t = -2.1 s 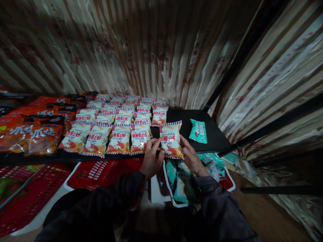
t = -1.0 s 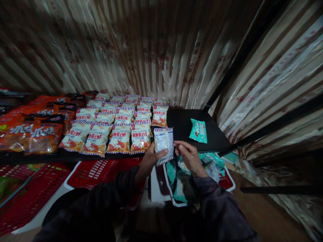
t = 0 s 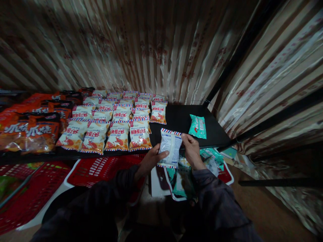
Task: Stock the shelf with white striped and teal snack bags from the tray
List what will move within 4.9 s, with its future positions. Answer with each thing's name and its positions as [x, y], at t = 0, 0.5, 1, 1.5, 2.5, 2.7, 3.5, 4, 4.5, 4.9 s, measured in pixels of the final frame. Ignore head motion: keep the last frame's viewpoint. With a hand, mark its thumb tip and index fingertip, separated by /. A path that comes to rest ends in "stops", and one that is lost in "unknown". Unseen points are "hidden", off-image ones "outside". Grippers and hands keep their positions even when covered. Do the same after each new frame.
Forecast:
white snack bag with striped edges: [170, 149] [166, 145] [161, 141] [162, 139] [166, 134] [168, 134] [170, 132] [168, 133] stops
left hand: [170, 152]/[171, 146] [166, 146]/[162, 133] [163, 142]/[159, 132] [164, 142]/[160, 131] [162, 144]/[162, 132] [164, 147]/[165, 135] [163, 147]/[164, 134] [163, 143]/[160, 138] [162, 143]/[160, 136] [160, 147]/[161, 135]
right hand: [181, 134]/[180, 137] [176, 139]/[181, 129] [169, 147]/[167, 140] [172, 144]/[168, 138] [165, 152]/[171, 133] [165, 149]/[172, 132] [176, 138]/[171, 135] [175, 137]/[170, 137] [174, 137]/[169, 135] [173, 134]/[171, 131]

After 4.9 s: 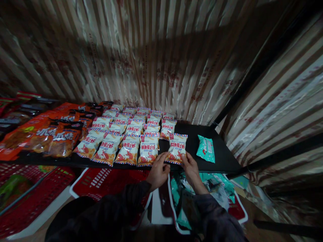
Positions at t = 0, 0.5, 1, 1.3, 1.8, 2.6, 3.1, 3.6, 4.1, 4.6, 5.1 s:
white snack bag with striped edges: [177, 149] [175, 141] [171, 136] stops
left hand: [169, 166]/[170, 153] [171, 159]/[170, 145] [170, 155]/[167, 140] [170, 154]/[167, 140] [169, 153]/[165, 140] [170, 153]/[165, 140] [169, 154]/[164, 140] [169, 154]/[164, 137] [173, 161]/[169, 144] [179, 182]/[184, 170] [195, 224]/[193, 204]
right hand: [182, 153]/[179, 150] [179, 145]/[177, 143] [176, 140]/[174, 138] [176, 139]/[174, 137] [175, 140]/[174, 139] [174, 141]/[176, 137] [172, 139]/[174, 134] [171, 140]/[175, 135] [174, 142]/[177, 137] [183, 168]/[177, 163] [195, 187]/[189, 183]

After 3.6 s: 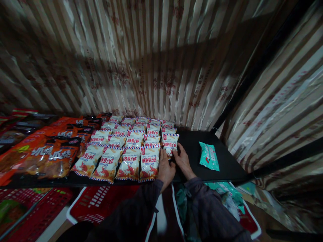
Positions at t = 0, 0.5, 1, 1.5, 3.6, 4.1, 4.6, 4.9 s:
white snack bag with striped edges: [229, 206] [229, 206] [229, 206] [229, 206] [213, 210] [201, 201] [188, 187] [187, 187]
left hand: [172, 164]/[166, 147] [177, 172]/[172, 153] [185, 196]/[189, 182] outside/[202, 219] [213, 224]/[208, 203] [199, 206]/[194, 196] [185, 196]/[178, 183] [185, 194]/[179, 181]
right hand: [174, 149]/[176, 143] [177, 151]/[179, 145] [188, 180]/[181, 174] [202, 199]/[195, 195] unknown

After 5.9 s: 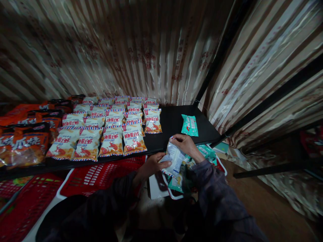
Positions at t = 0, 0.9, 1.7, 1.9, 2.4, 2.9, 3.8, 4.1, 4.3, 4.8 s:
white snack bag with striped edges: [173, 159] [165, 147] [168, 148] [165, 148] [160, 141] [161, 139] [160, 135] [164, 134] [165, 131] [169, 131]
left hand: [172, 164]/[172, 157] [165, 149]/[164, 147] [168, 152]/[167, 149] [166, 151]/[165, 147] [159, 144]/[160, 140] [160, 144]/[158, 138] [161, 147]/[156, 133] [161, 149]/[160, 135] [161, 149]/[163, 136] [158, 146]/[159, 135]
right hand: [169, 140]/[169, 142] [174, 133]/[171, 131] [174, 131]/[175, 137] [175, 130]/[173, 136] [167, 140]/[163, 133] [168, 137]/[166, 131] [167, 143]/[165, 136] [170, 142]/[170, 132] [168, 144]/[171, 130] [172, 139]/[175, 129]

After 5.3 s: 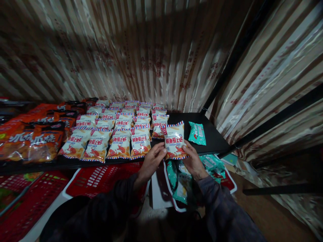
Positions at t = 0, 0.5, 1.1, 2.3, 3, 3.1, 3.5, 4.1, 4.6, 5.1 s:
white snack bag with striped edges: [175, 141] [168, 145] [172, 154] [169, 163] [163, 149] [163, 150] [163, 150] [169, 142] [169, 141] [166, 135]
left hand: [168, 149]/[167, 144] [167, 147]/[165, 141] [173, 157]/[167, 147] [167, 148]/[165, 152] [155, 137]/[155, 141] [155, 137]/[155, 141] [154, 136]/[154, 142] [169, 153]/[165, 145] [166, 151]/[162, 143] [162, 154]/[160, 139]
right hand: [182, 146]/[179, 140] [175, 151]/[172, 144] [182, 141]/[177, 142] [175, 146]/[174, 145] [168, 161]/[164, 147] [167, 162]/[164, 148] [167, 163]/[164, 150] [170, 153]/[171, 142] [173, 148]/[172, 141] [168, 142]/[170, 134]

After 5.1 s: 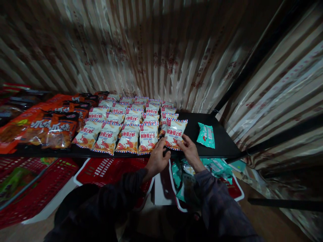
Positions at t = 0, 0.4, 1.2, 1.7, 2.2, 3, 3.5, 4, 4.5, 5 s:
left hand: [169, 152]/[167, 138] [168, 152]/[167, 139] [168, 154]/[167, 140] [168, 153]/[166, 140] [168, 153]/[166, 140] [167, 155]/[166, 140] [168, 155]/[166, 139] [164, 156]/[165, 141] [140, 144]/[143, 135] [139, 144]/[142, 136]

